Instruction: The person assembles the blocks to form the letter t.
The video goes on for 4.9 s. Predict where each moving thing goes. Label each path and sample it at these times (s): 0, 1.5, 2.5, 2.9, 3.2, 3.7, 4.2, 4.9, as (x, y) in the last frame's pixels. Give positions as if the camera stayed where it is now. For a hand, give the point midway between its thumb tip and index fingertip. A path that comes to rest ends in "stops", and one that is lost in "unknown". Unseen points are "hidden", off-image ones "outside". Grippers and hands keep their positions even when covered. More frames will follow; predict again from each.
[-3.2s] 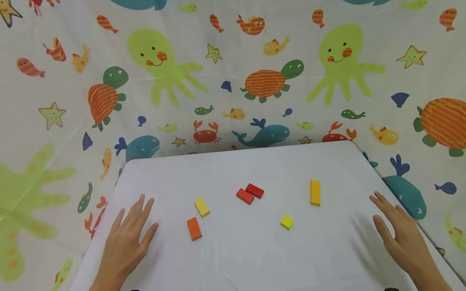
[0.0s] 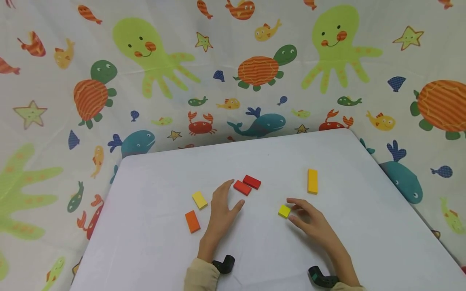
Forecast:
dark red block: (252, 182) (252, 182) (252, 182) (252, 182) (252, 182) (253, 177) (254, 175) (255, 172)
long golden yellow block: (312, 181) (312, 181) (312, 181) (310, 182) (307, 182) (298, 184) (292, 185) (281, 188)
left hand: (234, 192) (238, 184) (241, 184) (241, 183) (237, 184) (237, 184) (238, 183) (244, 183)
right hand: (284, 210) (300, 180) (313, 174) (309, 176) (305, 178) (297, 180) (289, 181) (278, 184)

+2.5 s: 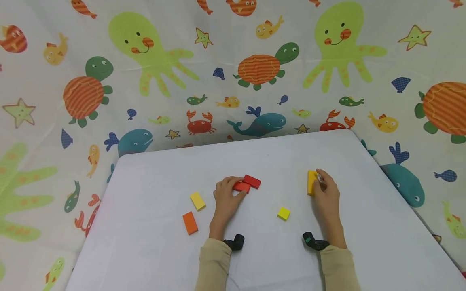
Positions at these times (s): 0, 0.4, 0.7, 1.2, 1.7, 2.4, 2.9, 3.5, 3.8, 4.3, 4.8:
bright red block: (241, 187) (241, 186) (241, 186) (241, 185) (243, 184) (249, 184) (251, 184) (254, 182) stops
long golden yellow block: (312, 182) (310, 182) (306, 183) (297, 184) (290, 186) (281, 189) (277, 191) (273, 193) stops
left hand: (240, 185) (240, 184) (236, 185) (236, 185) (238, 184) (243, 184) (246, 184) (248, 181) stops
right hand: (314, 176) (309, 178) (305, 179) (298, 181) (289, 183) (278, 186) (274, 188) (270, 190) (269, 191) stops

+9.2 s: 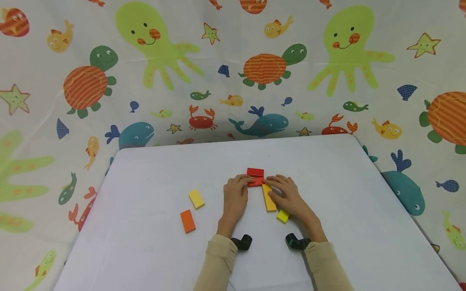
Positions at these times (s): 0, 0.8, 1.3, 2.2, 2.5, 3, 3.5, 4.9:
dark red block: (256, 172) (256, 172) (256, 172) (255, 171) (257, 172) (263, 173) (265, 174) (269, 175)
left hand: (247, 182) (250, 183) (258, 187) (259, 186) (258, 186) (253, 184) (254, 184) (260, 187)
right hand: (263, 188) (262, 188) (262, 188) (261, 174) (262, 176) (266, 177) (268, 177) (270, 176)

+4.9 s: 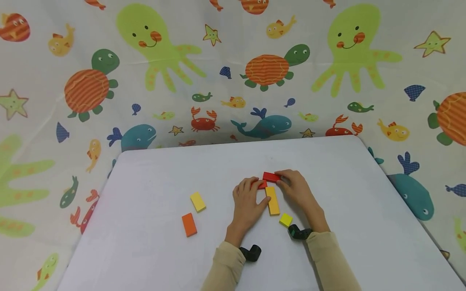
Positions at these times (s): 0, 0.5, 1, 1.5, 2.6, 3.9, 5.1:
right hand: (273, 179) (275, 179) (276, 179) (276, 180) (277, 181) (272, 183) (267, 192)

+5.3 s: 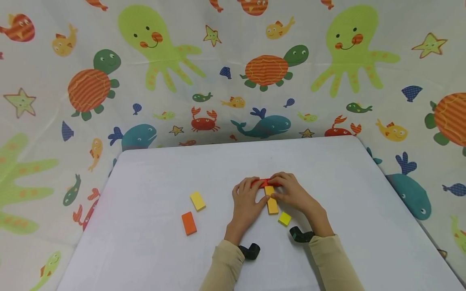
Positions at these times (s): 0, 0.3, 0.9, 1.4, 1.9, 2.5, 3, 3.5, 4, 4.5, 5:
pale yellow block: (198, 201) (198, 201) (198, 201) (198, 201) (198, 201) (198, 201) (199, 200) (200, 194) (206, 185) (214, 182) (224, 178)
left hand: (263, 189) (261, 189) (246, 191) (230, 192) (214, 193) (197, 199) (195, 199) (197, 192) (204, 184) (213, 179) (222, 177)

